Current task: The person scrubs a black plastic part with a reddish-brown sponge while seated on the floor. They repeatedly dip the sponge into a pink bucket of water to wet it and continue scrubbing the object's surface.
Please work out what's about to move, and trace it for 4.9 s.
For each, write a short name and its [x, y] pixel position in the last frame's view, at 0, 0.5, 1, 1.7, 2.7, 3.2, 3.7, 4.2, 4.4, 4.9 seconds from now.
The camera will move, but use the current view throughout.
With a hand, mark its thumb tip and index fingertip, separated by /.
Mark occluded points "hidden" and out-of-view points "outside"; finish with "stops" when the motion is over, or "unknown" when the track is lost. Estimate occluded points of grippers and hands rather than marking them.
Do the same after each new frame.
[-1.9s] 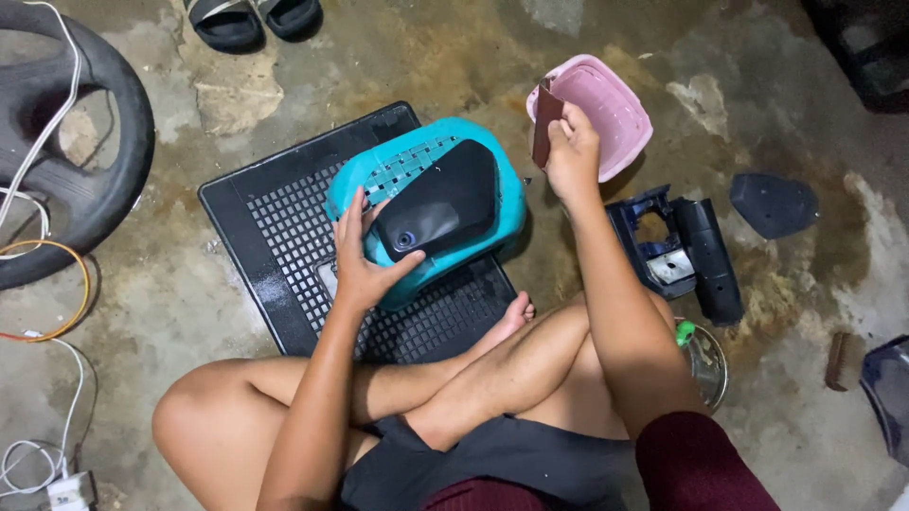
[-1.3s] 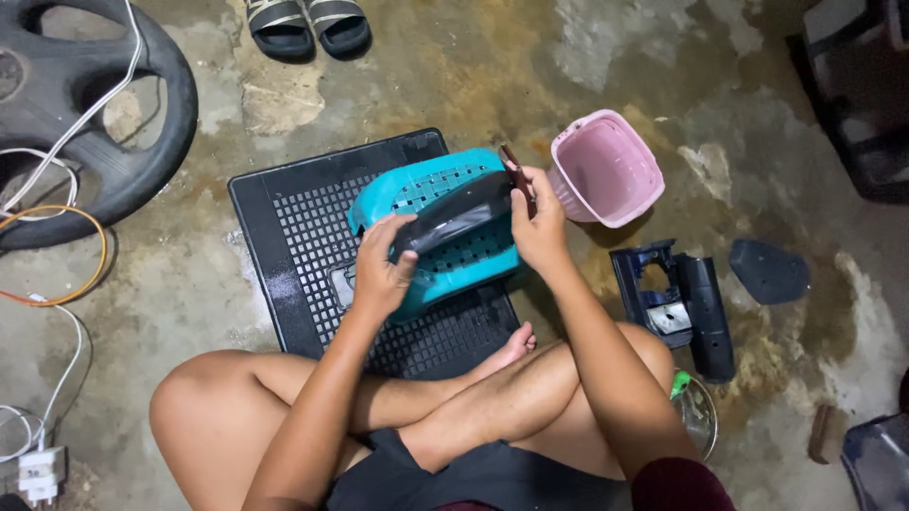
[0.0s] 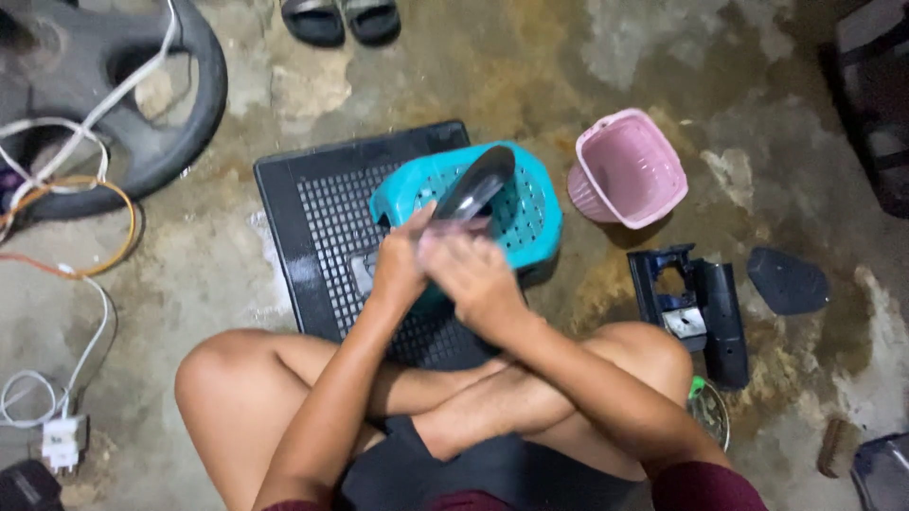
black plastic cover: [470, 194] [466, 204] [467, 209] [471, 212] [470, 213] [466, 234] [462, 229] [447, 231] [457, 233] [548, 237]
reddish-brown sanding sponge: [454, 229] [569, 165] [549, 185] [550, 184] [541, 175] [510, 185] [520, 181] [500, 193] [504, 193] [639, 204]
left hand: [429, 240]/[433, 201] [429, 240]/[440, 201] [409, 215]/[407, 217] [365, 200]/[436, 220] [425, 236]/[426, 206] [431, 249]/[450, 233] [420, 249]/[440, 232] [416, 244]/[431, 224] [424, 259]/[436, 221] [469, 239]/[528, 203]
right hand: [456, 277]/[421, 256] [558, 186]/[574, 153] [540, 192]/[537, 178] [547, 194]/[544, 178] [543, 192]/[542, 186] [517, 226]/[505, 199] [508, 233]/[504, 189] [497, 227]/[480, 206] [504, 223]/[482, 205] [589, 253]/[619, 230]

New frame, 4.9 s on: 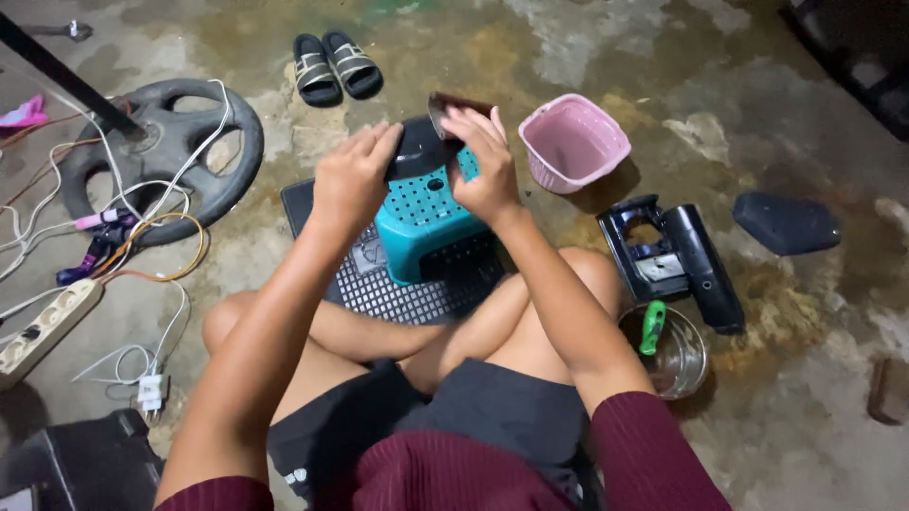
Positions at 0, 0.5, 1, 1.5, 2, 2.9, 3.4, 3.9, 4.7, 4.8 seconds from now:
black plastic cover: [416, 146] [421, 127] [400, 150] [406, 154] [382, 155] [409, 183] [419, 202] stops
reddish-brown sanding sponge: [459, 109] [473, 98] [432, 123] [436, 128] [435, 177] [472, 177] [433, 171] [443, 155] [437, 171] [421, 191]
left hand: [374, 162]/[399, 127] [394, 127]/[398, 111] [394, 139]/[392, 129] [385, 150]/[384, 146] [356, 148]/[365, 148] [382, 187]/[400, 171] [395, 233]/[413, 182] [389, 222]/[411, 174] [391, 230]/[409, 180] [391, 230]/[407, 182]
right hand: [451, 156]/[442, 123] [451, 148]/[451, 105] [430, 169]/[426, 132] [427, 173]/[428, 132] [429, 189]/[421, 171] [461, 182]/[465, 163] [424, 197]/[415, 188] [441, 183]/[428, 168] [439, 195]/[423, 185] [425, 219]/[412, 209]

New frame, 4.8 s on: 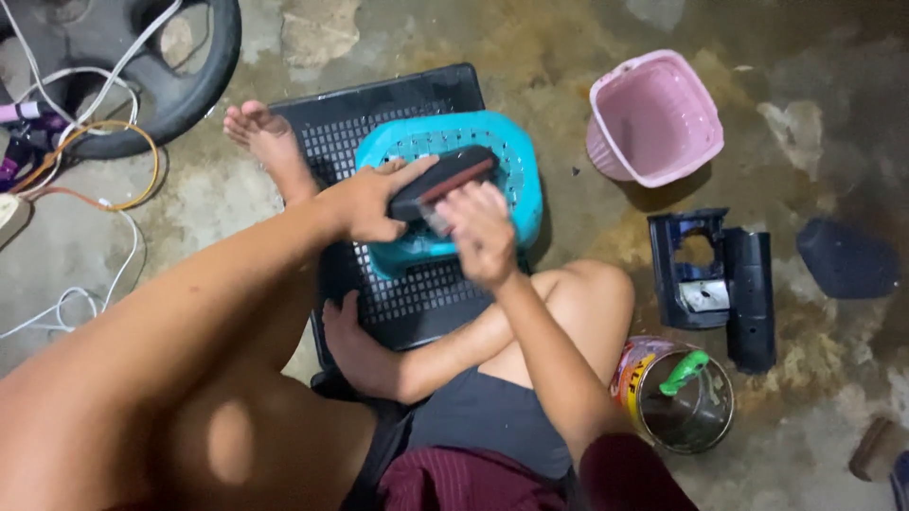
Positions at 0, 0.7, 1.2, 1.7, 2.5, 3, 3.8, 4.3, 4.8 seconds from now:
black plastic cover: [442, 182] [434, 182] [435, 182] [428, 185] [445, 209] [452, 202] [438, 185] stops
reddish-brown sanding sponge: [454, 186] [481, 145] [492, 142] [475, 153] [464, 179] [464, 191] [455, 187] [477, 175] [477, 174]
left hand: [405, 227]/[433, 156] [408, 221]/[433, 154] [405, 225]/[432, 158] [403, 225]/[429, 156] [418, 260]/[439, 178] [428, 265]/[442, 167] [407, 254]/[426, 155] stops
right hand: [456, 228]/[438, 209] [502, 167]/[472, 156] [499, 162]/[479, 147] [487, 173]/[463, 162] [469, 193]/[452, 190] [446, 227]/[443, 216] [434, 216]/[438, 216] [462, 191]/[463, 181] [464, 191]/[467, 192]

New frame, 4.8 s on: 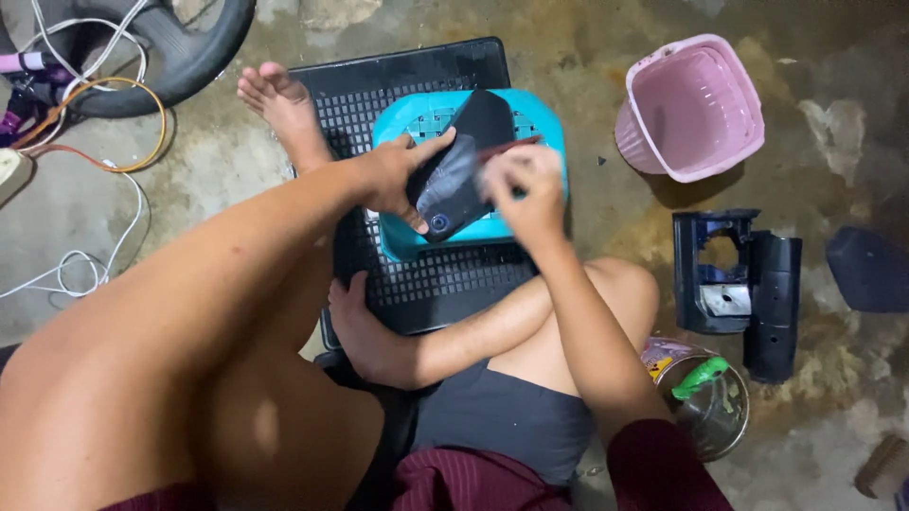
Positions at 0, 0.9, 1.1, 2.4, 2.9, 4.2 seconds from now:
reddish-brown sanding sponge: [504, 153] [510, 155] [510, 153] [504, 133] [513, 132] [502, 157]
right hand: [489, 171]/[491, 172] [489, 171]/[493, 163] [481, 176]/[483, 179] [483, 145]/[485, 158] [498, 143]/[500, 146] [476, 180]/[476, 187]

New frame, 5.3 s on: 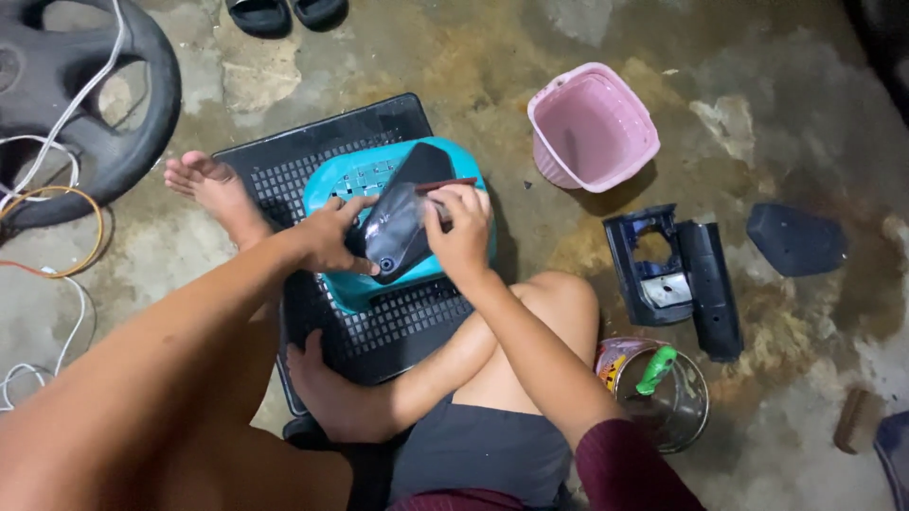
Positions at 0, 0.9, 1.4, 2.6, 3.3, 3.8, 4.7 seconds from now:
reddish-brown sanding sponge: [445, 190] [444, 176] [421, 185] [434, 182] [401, 242] [419, 217] [426, 201]
right hand: [430, 205]/[431, 197] [436, 188]/[437, 199] [407, 204]/[409, 210] [428, 196]/[427, 196] [392, 270]/[386, 254] [403, 239]/[403, 230] [414, 211]/[414, 214]

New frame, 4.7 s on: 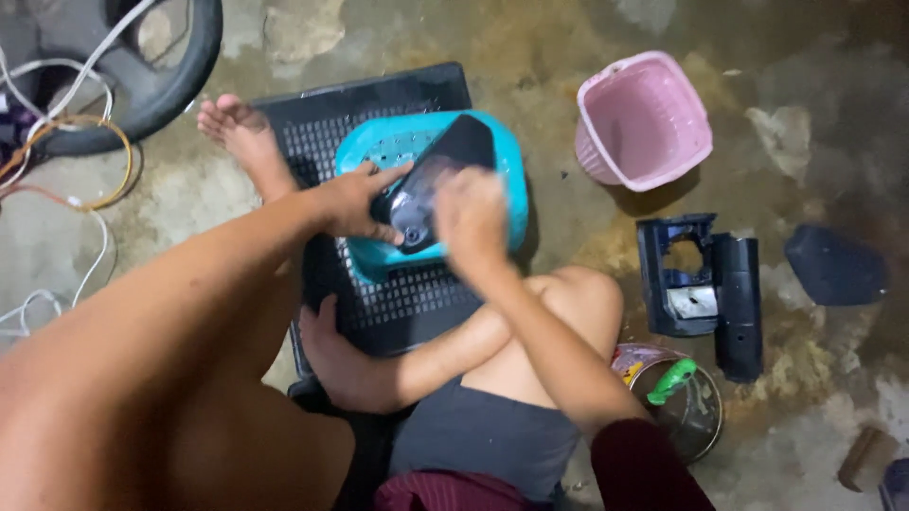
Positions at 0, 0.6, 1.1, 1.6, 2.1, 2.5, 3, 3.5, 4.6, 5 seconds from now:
reddish-brown sanding sponge: [462, 176] [464, 182] [475, 174] [434, 218] [520, 142] [557, 155] [553, 157] [541, 161] [526, 155] [520, 157]
left hand: [398, 240]/[409, 165] [396, 241]/[407, 165] [397, 239]/[407, 163] [395, 242]/[408, 166] [395, 237]/[406, 162] [412, 246]/[407, 165] stops
right hand: [448, 185]/[448, 188] [444, 198]/[442, 189] [457, 186]/[462, 183] [410, 240]/[409, 221] [519, 151]/[516, 150] [564, 143]/[560, 151] [555, 144]/[560, 137] [530, 160]/[548, 146] [525, 169]/[541, 138] [509, 173]/[520, 146]

